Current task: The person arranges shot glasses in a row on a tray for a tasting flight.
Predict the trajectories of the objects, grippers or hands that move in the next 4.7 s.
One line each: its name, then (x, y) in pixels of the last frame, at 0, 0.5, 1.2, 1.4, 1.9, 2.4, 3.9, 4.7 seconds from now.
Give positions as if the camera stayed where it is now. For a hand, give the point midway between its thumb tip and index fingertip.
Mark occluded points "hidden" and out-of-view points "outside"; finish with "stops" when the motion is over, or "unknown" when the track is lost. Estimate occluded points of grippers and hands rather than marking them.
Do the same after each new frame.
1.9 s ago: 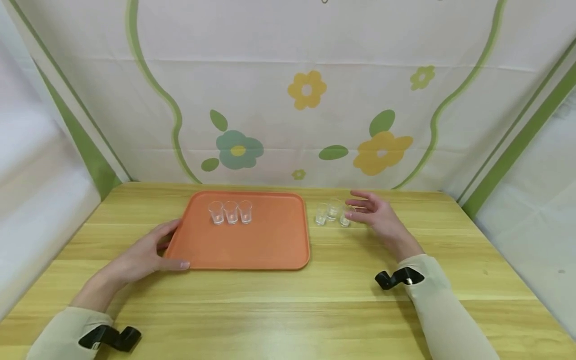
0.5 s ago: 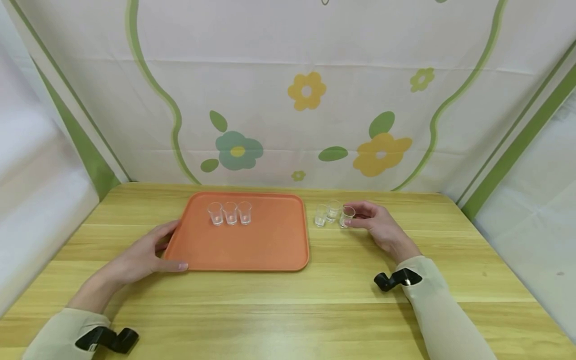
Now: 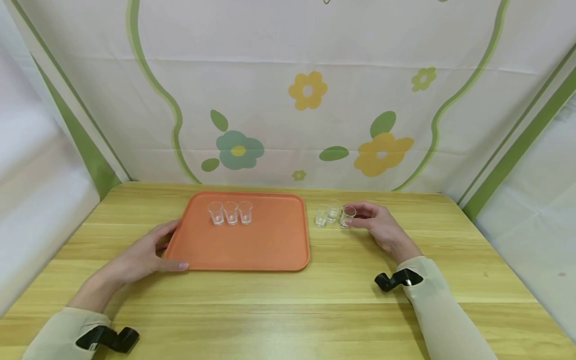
clear shot glass: (347, 217) (349, 213) (353, 204) (352, 201) (347, 198) (340, 197) (287, 204) hidden
right hand: (347, 215) (348, 211) (352, 199) (350, 197) (345, 193) (337, 192) (281, 204) unknown

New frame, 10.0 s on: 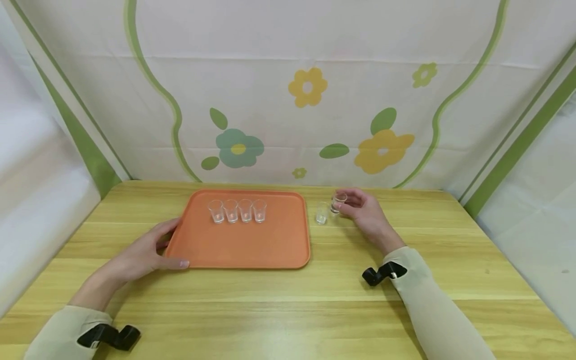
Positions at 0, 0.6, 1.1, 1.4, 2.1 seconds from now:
clear shot glass: (338, 203) (341, 197) (336, 191) (324, 188) hidden
right hand: (336, 199) (339, 191) (334, 186) (320, 182) unknown

